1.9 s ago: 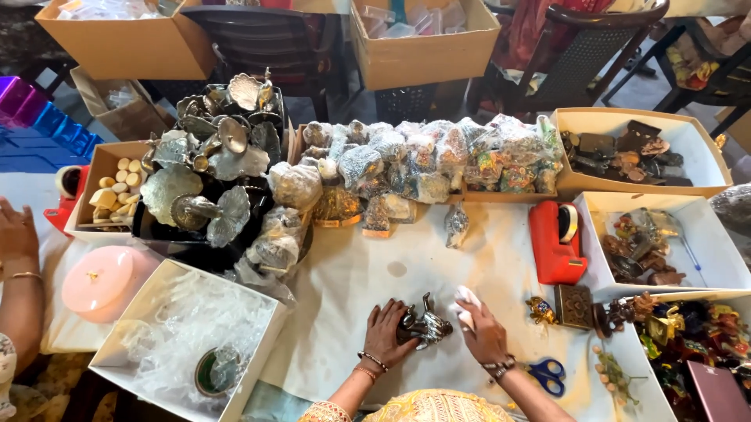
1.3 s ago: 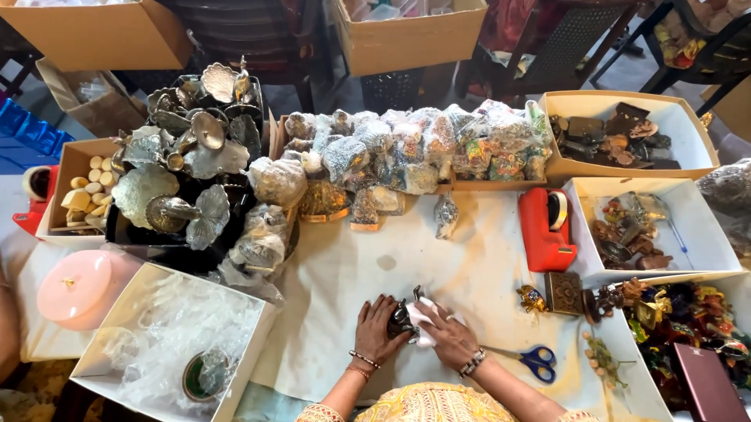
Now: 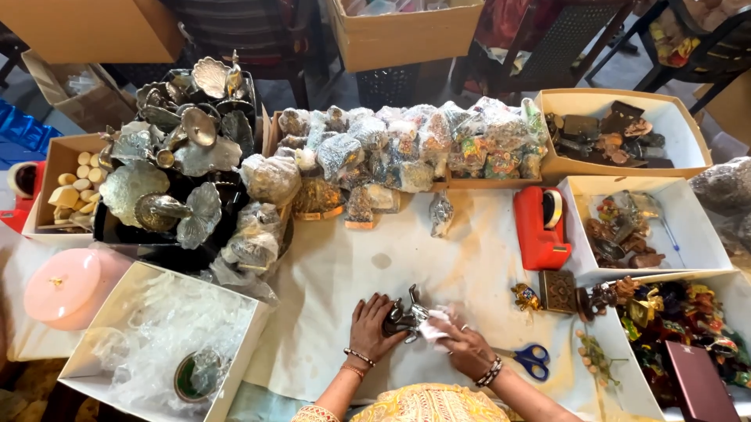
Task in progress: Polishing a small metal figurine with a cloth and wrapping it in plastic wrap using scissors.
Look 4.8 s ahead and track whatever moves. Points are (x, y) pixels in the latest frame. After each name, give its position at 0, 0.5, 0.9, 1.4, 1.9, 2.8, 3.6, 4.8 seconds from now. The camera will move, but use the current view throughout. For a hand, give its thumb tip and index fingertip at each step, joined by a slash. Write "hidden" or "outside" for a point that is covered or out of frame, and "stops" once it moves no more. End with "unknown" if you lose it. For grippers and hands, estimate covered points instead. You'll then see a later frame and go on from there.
small silver metal elephant figurine: (406, 315) (391, 319) (404, 315) (415, 311) (424, 299) (409, 308) (415, 322) (407, 315)
white polishing cloth: (434, 325) (410, 303) (430, 318) (450, 317) (459, 298) (420, 298) (424, 298) (431, 301)
left hand: (406, 334)/(392, 301) (402, 334)/(389, 302) (407, 333)/(391, 302) (407, 327)/(409, 289) (421, 294)/(413, 294) (417, 313)/(412, 295) (429, 319)/(424, 304) (413, 320)/(409, 303)
right hand: (449, 340)/(431, 338) (399, 336)/(396, 302) (441, 338)/(425, 322) (456, 331)/(443, 316) (453, 303)/(456, 290) (425, 311)/(420, 285) (429, 308)/(425, 297) (437, 305)/(423, 291)

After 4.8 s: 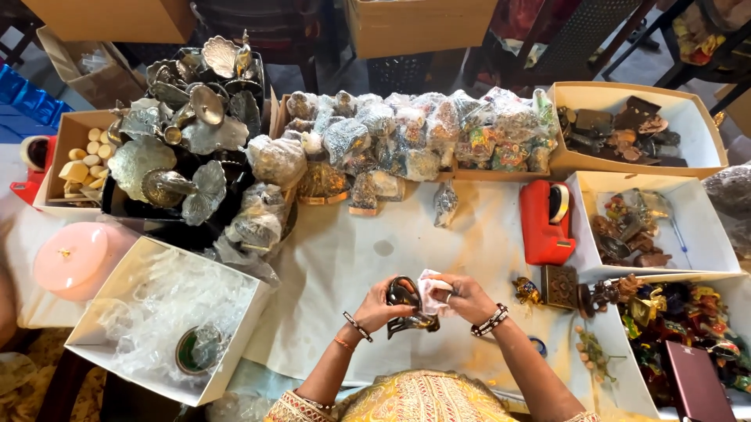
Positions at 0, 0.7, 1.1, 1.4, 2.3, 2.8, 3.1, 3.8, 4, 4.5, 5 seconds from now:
small silver metal elephant figurine: (407, 305) (412, 303) (406, 297) (405, 289) (401, 288) (411, 301) (415, 302) (415, 300) (419, 301) (417, 303) (411, 308)
white polishing cloth: (432, 293) (432, 296) (427, 324) (429, 315) (428, 301) (435, 309) (431, 302) (429, 294) (428, 291) stops
left hand: (412, 310)/(409, 293) (415, 306)/(406, 295) (403, 294)/(397, 288) (410, 299)/(400, 287) (396, 293)/(391, 284) (409, 308)/(396, 292) (419, 315)/(410, 289) (416, 310)/(407, 293) (416, 312)/(408, 294) (415, 314)/(409, 297) (417, 314)/(408, 300)
right hand: (437, 298)/(424, 283) (432, 279)/(416, 289) (425, 300)/(412, 299) (435, 279)/(418, 285) (421, 303)/(422, 294) (431, 289)/(432, 291) (425, 290)/(428, 288) (438, 322)/(437, 295) (449, 315)/(447, 291) (424, 281)/(425, 267) (407, 273)/(414, 280)

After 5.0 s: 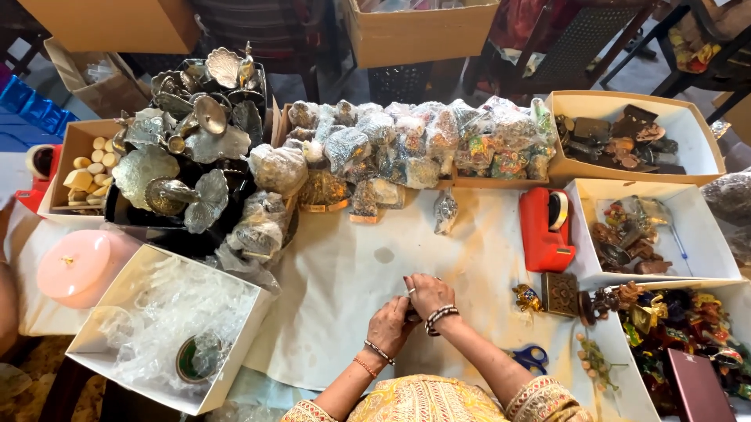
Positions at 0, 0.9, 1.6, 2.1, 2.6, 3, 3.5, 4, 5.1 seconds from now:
small silver metal elephant figurine: (412, 313) (418, 317) (414, 304) (415, 308) (422, 312) (416, 309) (418, 308) (406, 300) (394, 267)
white polishing cloth: (427, 293) (428, 301) (434, 292) (419, 295) (434, 301) (428, 299) (436, 306) (465, 316) (463, 321)
left hand: (417, 320)/(409, 305) (423, 322)/(415, 306) (412, 316)/(406, 298) (417, 318)/(408, 302) (417, 322)/(411, 303) (416, 321)/(409, 304) (416, 320)/(410, 303) (406, 306)/(397, 293) (381, 273)/(383, 262)
right hand: (407, 278)/(415, 285) (429, 317)/(424, 300) (438, 285)/(441, 276) (420, 292)/(423, 290) (435, 288)/(429, 296) (427, 299)/(428, 287) (428, 303)/(437, 302) (454, 302)/(455, 307) (455, 305)/(456, 306)

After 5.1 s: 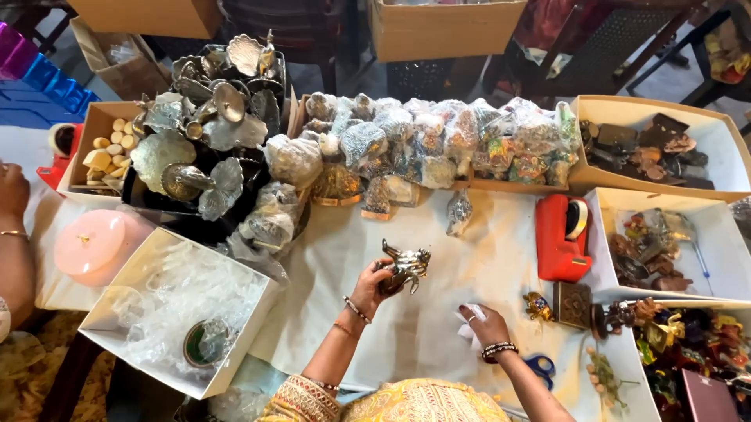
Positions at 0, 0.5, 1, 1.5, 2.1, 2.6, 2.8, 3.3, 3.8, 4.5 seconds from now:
small silver metal elephant figurine: (404, 266) (415, 300) (408, 304) (416, 305) (408, 306) (415, 303) (415, 305) (411, 307) (421, 314) (423, 312)
white polishing cloth: (469, 325) (469, 317) (421, 295) (450, 312) (417, 295) (454, 300) (431, 275) (428, 303) (447, 291) (445, 309)
left hand: (389, 271)/(393, 260) (407, 300)/(408, 291) (404, 297)/(408, 297) (405, 298)/(408, 298) (403, 297)/(407, 297) (405, 298)/(408, 299) (406, 298)/(408, 300) (407, 298)/(410, 297) (421, 324)/(418, 308) (430, 325)/(420, 309)
right hand: (462, 309)/(463, 309) (470, 289)/(471, 294) (430, 310)/(415, 289) (458, 323)/(449, 301) (430, 310)/(412, 291) (463, 308)/(453, 288) (428, 286)/(431, 264) (447, 318)/(426, 298) (452, 301)/(455, 286) (444, 304)/(444, 293)

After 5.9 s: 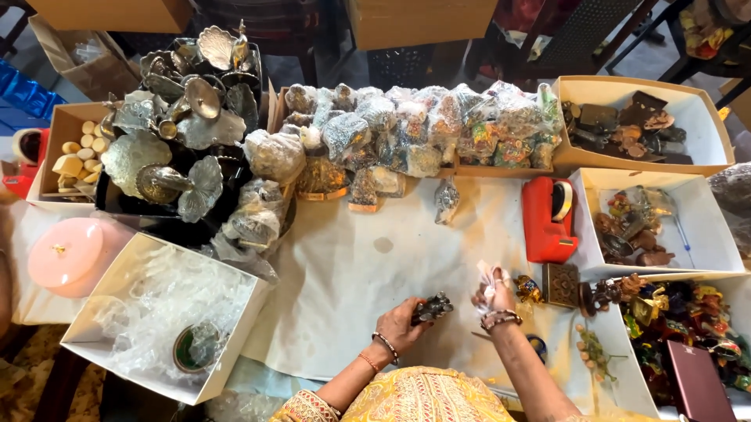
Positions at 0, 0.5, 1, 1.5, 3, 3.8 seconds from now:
small silver metal elephant figurine: (431, 308) (411, 288) (412, 285) (404, 281) (390, 267) (400, 249)
white polishing cloth: (486, 287) (471, 301) stops
left hand: (430, 324)/(423, 302) (400, 287)/(385, 277) (416, 314)/(415, 288) (413, 303)/(419, 277) (411, 289)/(405, 263) (404, 265)/(411, 249)
right hand: (499, 266)/(488, 275) (473, 282)/(465, 288) stops

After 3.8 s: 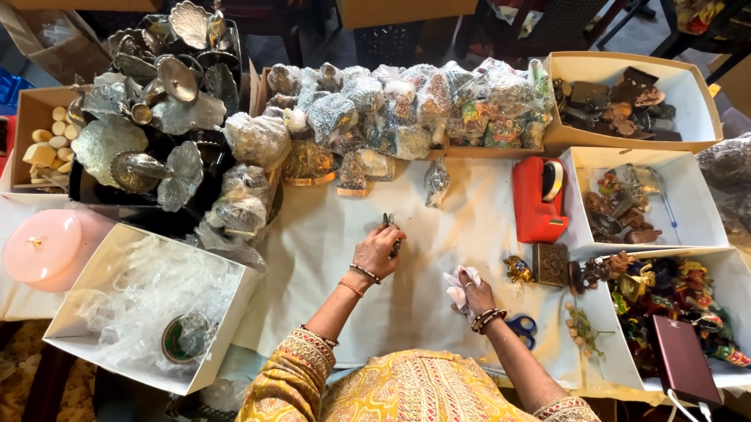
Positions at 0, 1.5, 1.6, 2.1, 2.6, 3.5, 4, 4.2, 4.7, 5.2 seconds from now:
white polishing cloth: (459, 288) (455, 284) (455, 290) (515, 266) (513, 259) (476, 282) (476, 281) (477, 279) (473, 275) (476, 269)
small gold figurine: (518, 270) (518, 270) (518, 270) (522, 253) (513, 223) (498, 173) stops
left hand: (394, 253)/(401, 237) (375, 282)/(358, 248) (376, 281)/(359, 248) (385, 300)/(368, 274) (396, 328)/(377, 304) (393, 328)/(374, 304) (391, 322)/(373, 299) (388, 327)/(372, 304) (317, 396)/(310, 391) (320, 369)/(306, 362)
right hand: (462, 271)/(456, 273) (455, 271)/(451, 274) (453, 275)/(448, 279) (508, 271)/(519, 259) (517, 269)/(517, 249) (473, 291)/(468, 268) (470, 287)/(467, 264) (471, 286)/(469, 264) (470, 283)/(468, 259) (472, 285)/(473, 245)

